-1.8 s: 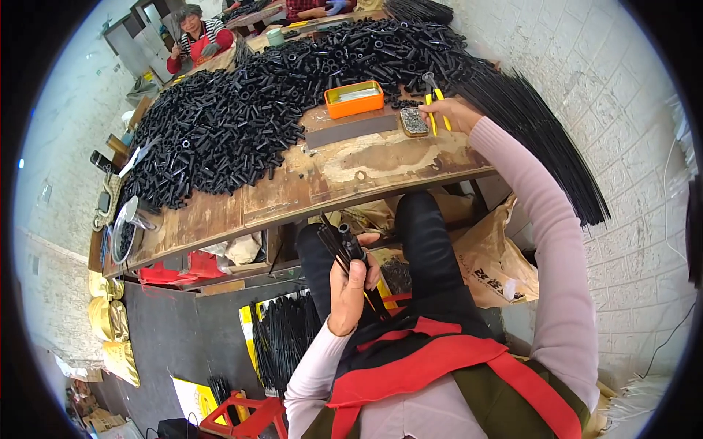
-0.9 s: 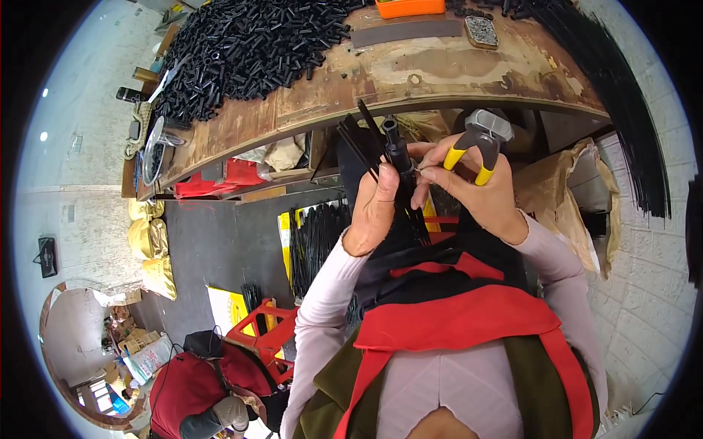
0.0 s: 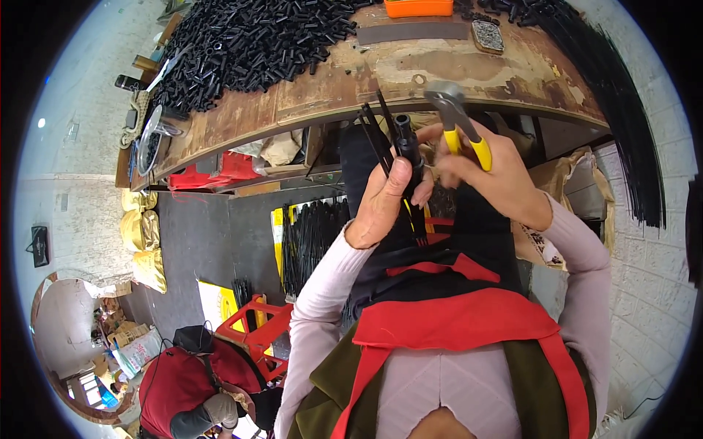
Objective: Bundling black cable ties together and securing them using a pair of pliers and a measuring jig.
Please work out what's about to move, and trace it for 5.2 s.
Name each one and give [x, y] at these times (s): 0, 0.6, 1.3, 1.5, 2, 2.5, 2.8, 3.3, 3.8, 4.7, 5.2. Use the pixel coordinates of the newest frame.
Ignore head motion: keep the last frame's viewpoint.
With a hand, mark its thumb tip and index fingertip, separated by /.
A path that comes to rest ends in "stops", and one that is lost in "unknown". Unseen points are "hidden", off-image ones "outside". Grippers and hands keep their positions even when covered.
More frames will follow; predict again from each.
yellow-handled pliers: [459, 124] [471, 196] [469, 196] [480, 184] [463, 103] [488, 72] stops
wired bundle of black ribs with plastic sleeve: [401, 170] [405, 168] [398, 170] [405, 169] [371, 139] [414, 164] [517, 169] [462, 186] [444, 190] [463, 181] [455, 146]
left hand: [400, 155]/[435, 136] [402, 156]/[434, 168] [394, 161]/[433, 169] [400, 154]/[437, 159] [353, 107]/[380, 109] [241, 154]/[264, 129] [399, 143]/[419, 140] [457, 169]/[460, 153] [448, 177]/[440, 169] [458, 175]/[459, 164] [462, 138]/[453, 134]
right hand: [448, 163]/[452, 158] [474, 212]/[458, 192] [472, 210]/[465, 218] [486, 205]/[472, 187] [467, 125]/[466, 96] [481, 202]/[471, 160] [611, 206]/[628, 192] [469, 178]/[474, 163] [450, 184]/[461, 170] [488, 161]/[492, 146] [502, 29]/[504, 24]

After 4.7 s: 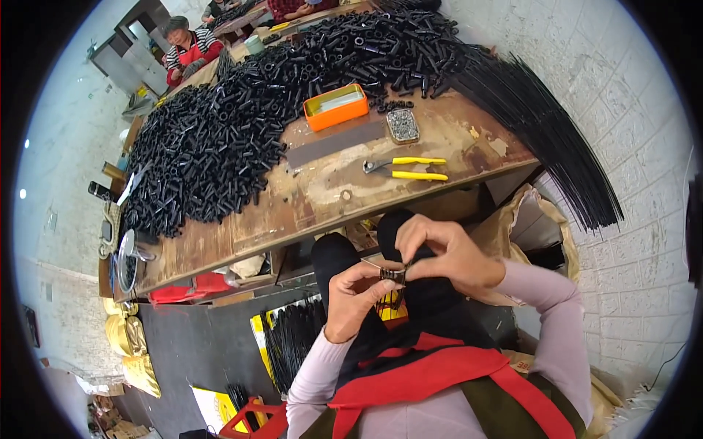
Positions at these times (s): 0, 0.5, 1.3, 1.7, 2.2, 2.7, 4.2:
wired bundle of black ribs with plastic sleeve: [392, 288] [383, 255] [393, 285] [391, 297] [394, 297] [412, 298] [351, 288]
small black plastic cap: hidden hidden [403, 239] [402, 252] [405, 258] [433, 262] [310, 247]
left hand: [388, 283]/[387, 272] [387, 246]/[379, 243] [409, 271]/[409, 246] [403, 278]/[403, 257] [406, 277]/[406, 262] [417, 279]/[419, 270] [338, 268]/[306, 236]
right hand: [410, 265]/[410, 250] [415, 107]/[417, 101] [414, 241]/[409, 231] [406, 248]/[403, 242] [410, 261]/[408, 252] [439, 277]/[445, 260] [354, 291]/[353, 288]

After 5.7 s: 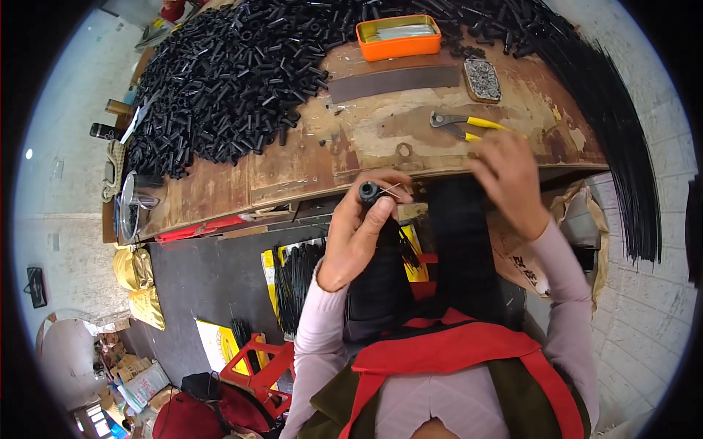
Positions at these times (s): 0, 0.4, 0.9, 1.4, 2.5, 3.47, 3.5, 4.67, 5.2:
yellow-handled pliers: [468, 127] [492, 128] [466, 276] [466, 285] [475, 303] [477, 310] [478, 319] [488, 304] [488, 156]
wired bundle of black ribs with plastic sleeve: [393, 228] [396, 258] [401, 317] [399, 318] [411, 329] [419, 322] [419, 324] [426, 301] [406, 272]
small black plastic cap: [368, 191] [380, 233] [386, 293] [384, 288] [408, 314] [413, 303] [415, 307] [424, 280] [385, 246]
left hand: [392, 198]/[398, 190] [406, 243]/[401, 239] [410, 307]/[405, 294] [410, 302]/[409, 295] [438, 334]/[434, 274] [437, 339]/[451, 271] [439, 342]/[453, 272] [447, 296]/[436, 283] [401, 254]/[405, 207]
right hand: [473, 166]/[477, 150] [492, 150]/[489, 133] [483, 277]/[461, 253] [483, 288]/[461, 268] [491, 301]/[477, 281] [489, 340]/[479, 311] [487, 348]/[476, 323] [489, 322]/[485, 307] [500, 165]/[495, 150]

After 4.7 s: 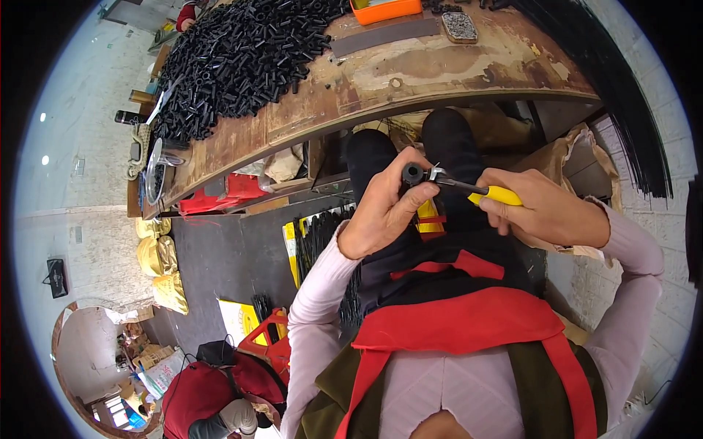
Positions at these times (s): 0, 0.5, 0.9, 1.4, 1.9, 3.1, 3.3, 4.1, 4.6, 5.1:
yellow-handled pliers: [479, 191] [468, 85] [459, 34] [470, 3] [482, 5] [480, 3] [485, 1] [476, 52] [494, 150] [483, 163]
wired bundle of black ribs with plastic sleeve: [418, 195] [397, 172] [403, 156] [410, 171] [418, 190] [415, 183] [408, 188] [418, 158] [417, 187] [404, 193]
small black plastic cap: [413, 173] [376, 150] [397, 136] [409, 156] [417, 172] [411, 164] [405, 167] [410, 132] [416, 172] [402, 176]
left hand: [437, 187]/[426, 178] [388, 148]/[393, 122] [405, 133]/[414, 118] [420, 160]/[426, 137] [430, 178]/[436, 152] [426, 165]/[432, 146] [418, 168]/[425, 148] [407, 132]/[416, 107] [405, 172]/[431, 144] [392, 179]/[424, 152]
right hand: [482, 204]/[479, 200] [481, 92]/[472, 79] [470, 38]/[468, 32] [463, 16]/[470, 21] [466, 13]/[468, 17] [463, 9]/[461, 13] [465, 7]/[462, 6] [453, 72]/[448, 73] [440, 179]/[444, 163] [428, 183]/[429, 171]

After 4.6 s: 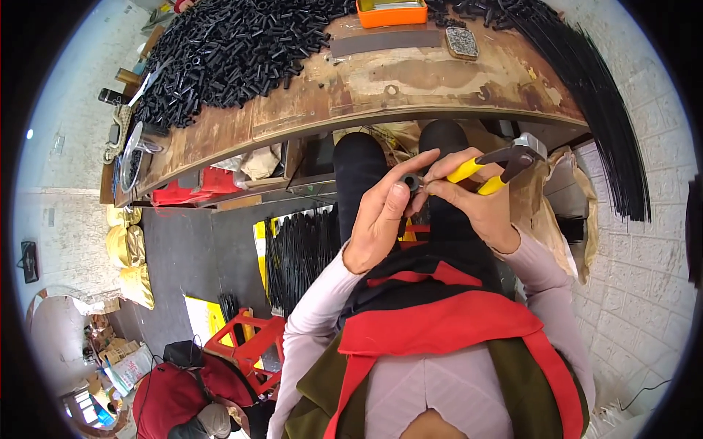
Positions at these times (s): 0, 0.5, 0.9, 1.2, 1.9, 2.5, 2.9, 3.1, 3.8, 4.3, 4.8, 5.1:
yellow-handled pliers: [491, 168] [475, 183] [469, 193] [474, 178] [473, 183] [468, 189] [434, 173] [446, 200] [454, 214] [457, 198] [549, 76] [522, 75]
wired bundle of black ribs with plastic sleeve: [411, 198] [398, 203] [397, 201] [397, 201] [397, 198] [397, 198] [381, 192] [394, 196] [393, 204] [400, 198] [320, 249] [302, 261]
small black plastic cap: [411, 182] [398, 185] [398, 183] [397, 183] [398, 179] [398, 178] [382, 170] [396, 175] [391, 183] [399, 176] hidden hidden
left hand: [403, 181]/[428, 155] [389, 187]/[420, 162] [396, 187]/[420, 159] [390, 186]/[419, 159] [394, 182]/[420, 155] [395, 180]/[420, 155] [372, 170]/[407, 145] [394, 174]/[417, 179] [382, 186]/[406, 189] [395, 176]/[423, 176] [248, 156]/[252, 145] [299, 223]/[292, 216]
right hand: [434, 191]/[440, 175] [423, 194]/[425, 182] [422, 193]/[425, 180] [422, 193]/[426, 181] [423, 189]/[429, 177] [421, 188]/[427, 176] [440, 188]/[447, 182] [456, 214]/[459, 210] [450, 223]/[462, 240] [459, 216]/[454, 207] [553, 81]/[557, 67] [528, 81]/[529, 68]

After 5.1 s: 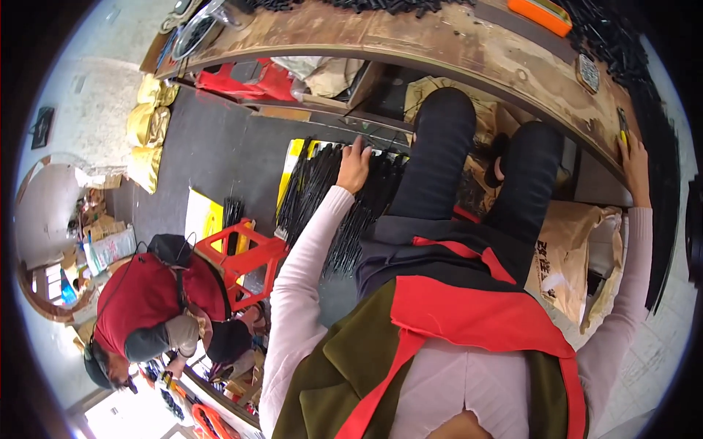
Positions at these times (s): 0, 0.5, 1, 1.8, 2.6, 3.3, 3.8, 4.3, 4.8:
yellow-handled pliers: [624, 134] [631, 143] [634, 153] [634, 153] [634, 153] [634, 153] [634, 153] [634, 153] hidden
loose bunch of thin black ribs: hidden hidden hidden hidden hidden [638, 87] [648, 71] [538, 44] [589, 78]
left hand: [365, 148]/[359, 139] [502, 133]/[516, 133] [543, 192]/[549, 195] [553, 229]/[558, 231] [549, 245]/[556, 247] [633, 111]/[635, 132] [504, 4]/[517, 17] [545, 46]/[559, 67] [574, 71]/[593, 104]
right hand: [624, 141]/[629, 131] [629, 168]/[629, 163] [663, 183]/[662, 185] [676, 201]/[680, 202] unknown

